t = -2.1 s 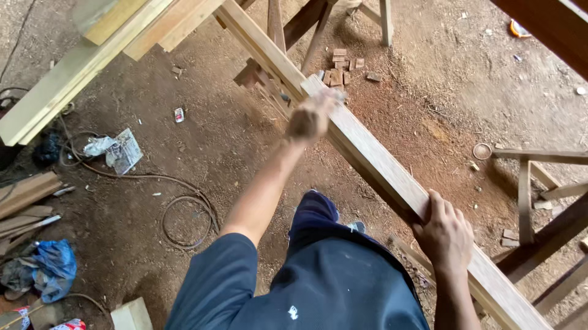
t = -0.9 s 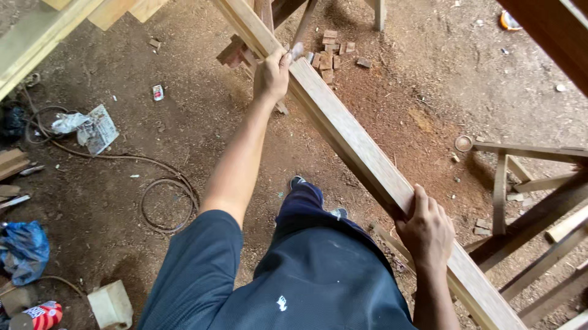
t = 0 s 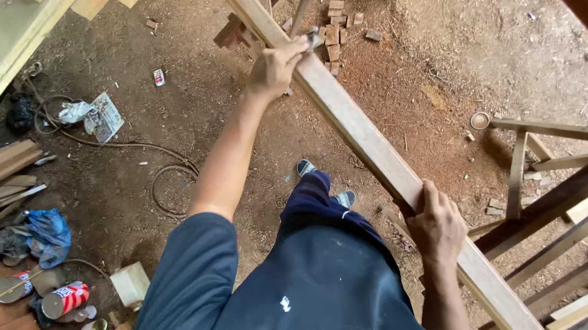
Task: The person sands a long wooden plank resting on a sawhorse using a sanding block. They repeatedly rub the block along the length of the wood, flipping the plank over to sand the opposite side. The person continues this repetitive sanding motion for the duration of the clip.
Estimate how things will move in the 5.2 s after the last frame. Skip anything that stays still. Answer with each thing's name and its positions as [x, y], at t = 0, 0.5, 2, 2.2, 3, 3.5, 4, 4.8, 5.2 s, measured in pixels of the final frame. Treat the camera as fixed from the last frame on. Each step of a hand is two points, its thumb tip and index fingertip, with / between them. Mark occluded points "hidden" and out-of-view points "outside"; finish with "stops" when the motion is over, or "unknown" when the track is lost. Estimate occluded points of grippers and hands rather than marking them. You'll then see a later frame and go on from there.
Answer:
folded grey sandpaper: [311, 39] [317, 38] [323, 91] [372, 148] [326, 90] [332, 89] [330, 81] [366, 136] [388, 158]
left hand: [302, 44]/[310, 39] [300, 56]/[310, 48] [337, 114]/[343, 116] [370, 160]/[374, 158] [359, 136]/[354, 152] [331, 96]/[341, 99] [329, 84]/[343, 85] [364, 139]/[369, 149] [374, 152]/[383, 155]
right hand: [398, 200]/[425, 185] [401, 201]/[428, 185] [409, 200]/[427, 188] [403, 200]/[422, 188] [382, 200]/[416, 176] [388, 201]/[417, 176] [384, 200]/[416, 176] [383, 204]/[414, 176] [386, 200]/[421, 178]

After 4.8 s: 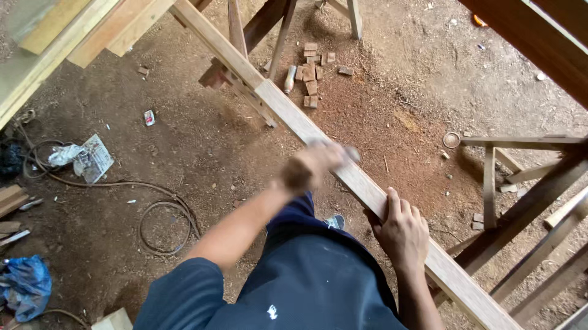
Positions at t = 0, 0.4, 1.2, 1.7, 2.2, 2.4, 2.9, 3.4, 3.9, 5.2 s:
folded grey sandpaper: [340, 151] [361, 170] [333, 123] [325, 120] [390, 198] [365, 180] [387, 217] [397, 223] [464, 291] [465, 278]
smooth pale wooden plank: [390, 211] [395, 213] [401, 218] [401, 222] [421, 243] [421, 243] [375, 208] [375, 207] [402, 242] [419, 233]
left hand: [338, 154]/[344, 163] [348, 165]/[357, 168] [338, 125]/[346, 122] [322, 118]/[322, 133] [370, 217]/[389, 203] [356, 159]/[365, 156] [324, 138]/[334, 131] [313, 187]/[358, 149] [303, 199]/[363, 155] [382, 204]/[395, 190]
right hand: [365, 217]/[392, 188] [369, 212]/[399, 188] [371, 213]/[398, 189] [365, 213]/[395, 190] [408, 209]/[451, 192] [331, 182]/[381, 161] [357, 207]/[395, 189] [351, 200]/[398, 189] [454, 250]/[532, 293] [444, 252]/[468, 260]

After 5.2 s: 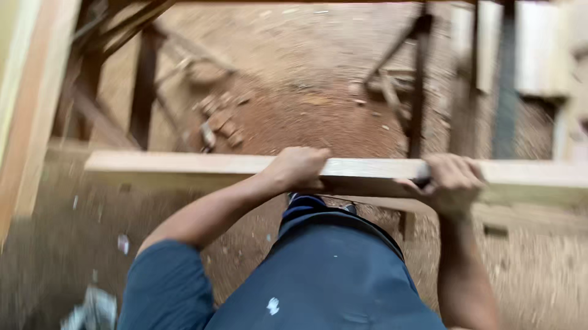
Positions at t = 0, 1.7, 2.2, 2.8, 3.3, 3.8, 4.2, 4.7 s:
folded grey sandpaper: [424, 174] hidden hidden [85, 85] [245, 212] [337, 323] [342, 329] outside
smooth pale wooden plank: [367, 174] outside outside outside outside hidden hidden hidden
left hand: [320, 183]/[320, 164] outside outside outside outside [153, 252]/[151, 248] [226, 225]/[215, 221] [316, 229]/[316, 221]

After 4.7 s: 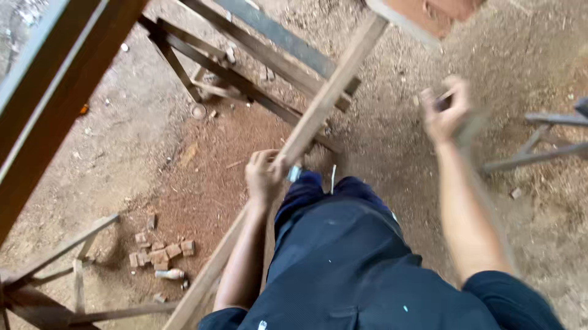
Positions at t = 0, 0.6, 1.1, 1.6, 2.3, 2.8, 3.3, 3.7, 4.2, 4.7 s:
folded grey sandpaper: [442, 101] [443, 5] [289, 58] [178, 19] [147, 84] [117, 145] [181, 222] [212, 233] [193, 228] [193, 215]
rough reddish plank with grey crust: [457, 9] outside [211, 31] [169, 60] [181, 82] [139, 123] [194, 128] [241, 147] [229, 170] [261, 151]
left hand: [282, 156]/[276, 152] [351, 65]/[327, 49] [244, 52]/[227, 62] [175, 106]/[171, 105] [205, 205]/[179, 191] [164, 236]/[81, 251] [163, 288]/[109, 280] [151, 296]/[106, 271] [135, 305]/[107, 277] [171, 280]/[157, 254]
right hand: [428, 98]/[444, 85] [420, 34]/[466, 9] [277, 54]/[286, 59] outside/[174, 16] [168, 102]/[172, 98] [85, 166]/[96, 148] [150, 212]/[161, 209] [188, 223]/[211, 235] [174, 238]/[209, 236] [172, 226]/[177, 190]

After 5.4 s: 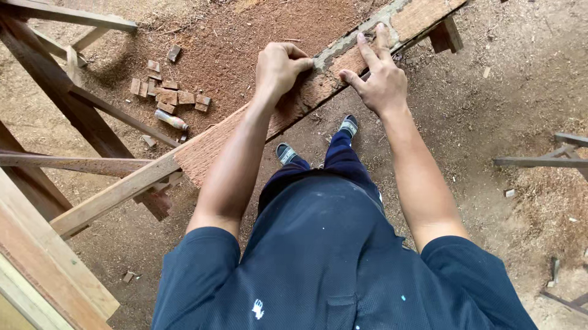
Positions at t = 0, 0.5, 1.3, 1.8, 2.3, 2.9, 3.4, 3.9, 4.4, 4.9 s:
left hand: [308, 60]/[306, 58] [314, 49]/[310, 58] [346, 36]/[338, 27] [339, 19]/[328, 23] [355, 19]/[341, 29] [356, 36]/[327, 19] [370, 56]/[349, 7] [368, 54]/[347, 7] [351, 40]/[341, 15] [349, 45]/[338, 23]
right hand: [340, 69]/[360, 32] [345, 70]/[364, 33] [359, 87]/[360, 48] [373, 85]/[362, 48] [379, 83]/[363, 50] [398, 67]/[401, 38] outside outside outside outside

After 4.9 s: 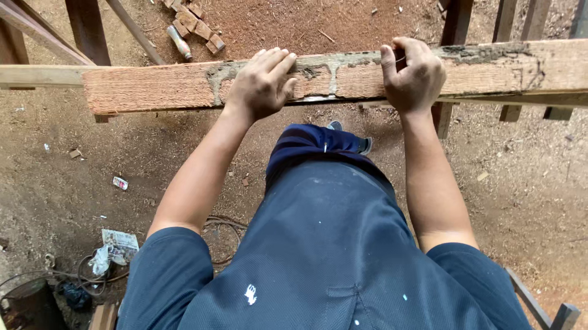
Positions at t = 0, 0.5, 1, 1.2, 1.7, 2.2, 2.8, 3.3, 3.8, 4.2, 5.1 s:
folded grey sandpaper: [401, 59] [408, 61] [414, 59] [411, 60] [411, 62] [411, 61] [432, 70] [212, 123] [170, 118] [198, 116] [221, 108]
rough reddish plank with grey crust: [354, 76] [347, 78] [351, 75] [348, 76] [346, 79] [343, 79] [344, 91] [286, 134] [269, 100] [271, 111] [272, 106]
left hand: [297, 79]/[292, 53] [311, 96]/[298, 56] [287, 114]/[271, 83] [257, 129]/[257, 130] [298, 115]/[292, 107] [284, 95]/[275, 83] [238, 93]/[230, 76] [178, 103]/[181, 106] [135, 101]/[139, 94] [131, 104]/[136, 96] [128, 101]/[137, 98]
right hand: [390, 47]/[397, 44] [396, 48]/[401, 50] [403, 50]/[408, 47] [397, 51]/[405, 49] [399, 51]/[406, 49] [399, 52]/[408, 47] [420, 65]/[431, 62] [181, 122]/[203, 99] [170, 131]/[159, 112] [221, 126]/[208, 118] [228, 104]/[220, 104]

